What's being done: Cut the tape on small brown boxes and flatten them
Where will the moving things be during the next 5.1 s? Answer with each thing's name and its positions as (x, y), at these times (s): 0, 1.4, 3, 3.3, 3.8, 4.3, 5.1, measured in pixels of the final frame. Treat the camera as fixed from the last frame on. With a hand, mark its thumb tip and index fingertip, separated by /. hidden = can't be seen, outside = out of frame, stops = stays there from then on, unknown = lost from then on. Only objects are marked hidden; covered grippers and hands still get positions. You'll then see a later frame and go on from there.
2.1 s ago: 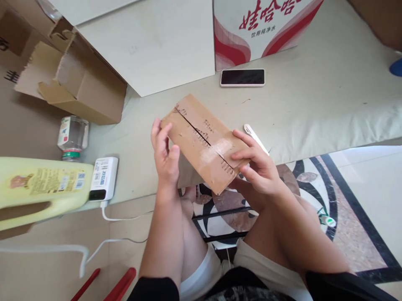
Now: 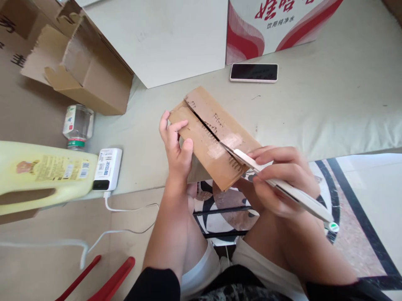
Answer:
small brown cardboard box: (212, 139) (205, 136) (210, 124) (219, 121) (223, 126) (200, 132) (193, 120)
white utility knife: (276, 182) (256, 136) stops
left hand: (191, 138)/(187, 125) (169, 126)/(167, 121) (141, 133)/(162, 124) (165, 132)/(179, 132) (162, 131)/(170, 131) (154, 134)/(170, 131) (142, 124)/(152, 117)
right hand: (254, 176)/(258, 183) (243, 155)/(239, 148) (267, 148)/(264, 115) (250, 154)/(274, 113) (259, 145)/(274, 116) (272, 136)/(276, 121) (244, 146)/(250, 150)

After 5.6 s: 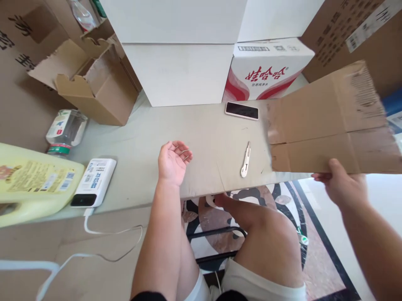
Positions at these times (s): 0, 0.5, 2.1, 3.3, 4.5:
small brown cardboard box: (330, 125) (303, 85) stops
small brown cardboard box: (91, 86) (91, 86) (197, 159) (195, 136) (211, 148)
left hand: (172, 141)/(180, 145) (175, 138)/(184, 142) (83, 154)/(105, 142) (161, 138)/(166, 135) (192, 147)/(197, 140)
right hand: (317, 153)/(317, 155) (305, 113)/(307, 112) (213, 165)/(215, 163) (241, 175)/(228, 161) (239, 173)/(241, 172)

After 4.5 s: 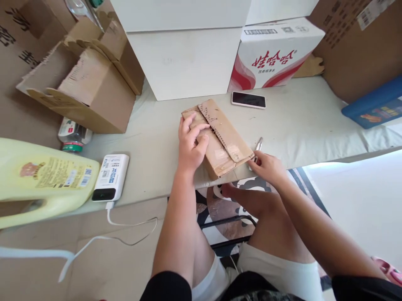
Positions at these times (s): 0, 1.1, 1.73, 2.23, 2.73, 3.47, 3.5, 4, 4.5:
small brown cardboard box: (218, 139) (224, 131) (227, 132) (228, 132) (224, 131) (216, 125) (216, 125) (230, 127) (226, 125)
white utility knife: (257, 151) (279, 168) (268, 172) (266, 174) (296, 163) (276, 130) stops
left hand: (204, 136)/(209, 129) (203, 131)/(211, 126) (224, 138)/(216, 121) (219, 141)/(217, 122) (214, 136)/(205, 124) (185, 131)/(183, 133) (186, 132)/(183, 133) (179, 133)/(188, 135) (178, 133)/(182, 136)
right hand: (249, 160)/(250, 160) (268, 173)/(264, 164) (250, 168)/(252, 163) (250, 165)/(249, 165) (280, 158)/(277, 152) (236, 154)/(231, 139) (236, 154)/(232, 138) (241, 161)/(242, 147) (238, 156)/(238, 134)

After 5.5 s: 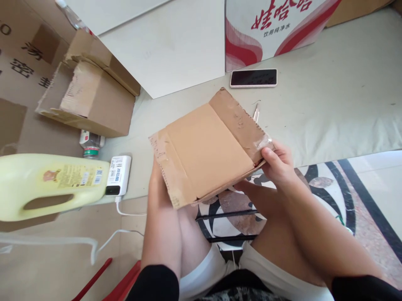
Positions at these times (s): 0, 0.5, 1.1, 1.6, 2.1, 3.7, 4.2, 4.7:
small brown cardboard box: (209, 149) (201, 146) (197, 137) (290, 102) hidden hidden hidden hidden
small brown cardboard box: (91, 100) (91, 100) (91, 100) (91, 100) (91, 100) (102, 120) (209, 165) (213, 150)
right hand: (263, 147)/(256, 154) (259, 137)/(257, 136) (259, 134)/(261, 131) (328, 137)/(334, 147) unknown

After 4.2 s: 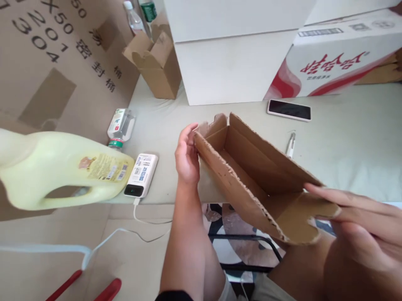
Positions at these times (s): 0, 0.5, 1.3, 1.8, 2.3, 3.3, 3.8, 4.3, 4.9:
small brown cardboard box: (258, 180) (269, 164) (260, 169) (269, 126) (279, 135) (260, 150) (265, 144) stops
white utility knife: (291, 145) (291, 145) (291, 145) (291, 145) (291, 145) (285, 156) (306, 167) (315, 177) (336, 200)
left hand: (177, 135)/(194, 126) (226, 136)/(226, 142) (218, 140)/(223, 135) (218, 135)/(222, 138) (247, 154)/(247, 170) (251, 157)/(245, 140) (261, 150)/(249, 136) stops

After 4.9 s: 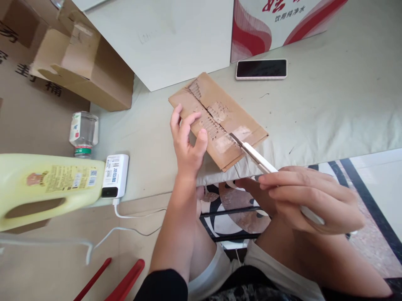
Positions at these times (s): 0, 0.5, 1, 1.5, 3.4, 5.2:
small brown cardboard box: (218, 121) (218, 122) (217, 122) (200, 125) (214, 124) (215, 134)
white utility knife: (276, 176) (275, 168) (324, 152) (264, 125) hidden hidden
left hand: (206, 132)/(200, 117) (205, 131)/(200, 116) (201, 133)/(197, 117) (175, 129)/(175, 119) unknown
right hand: (270, 188)/(264, 202) (275, 179)/(268, 196) (311, 158)/(294, 161) (253, 152)/(250, 143) (262, 142)/(259, 151) (291, 131)/(288, 130)

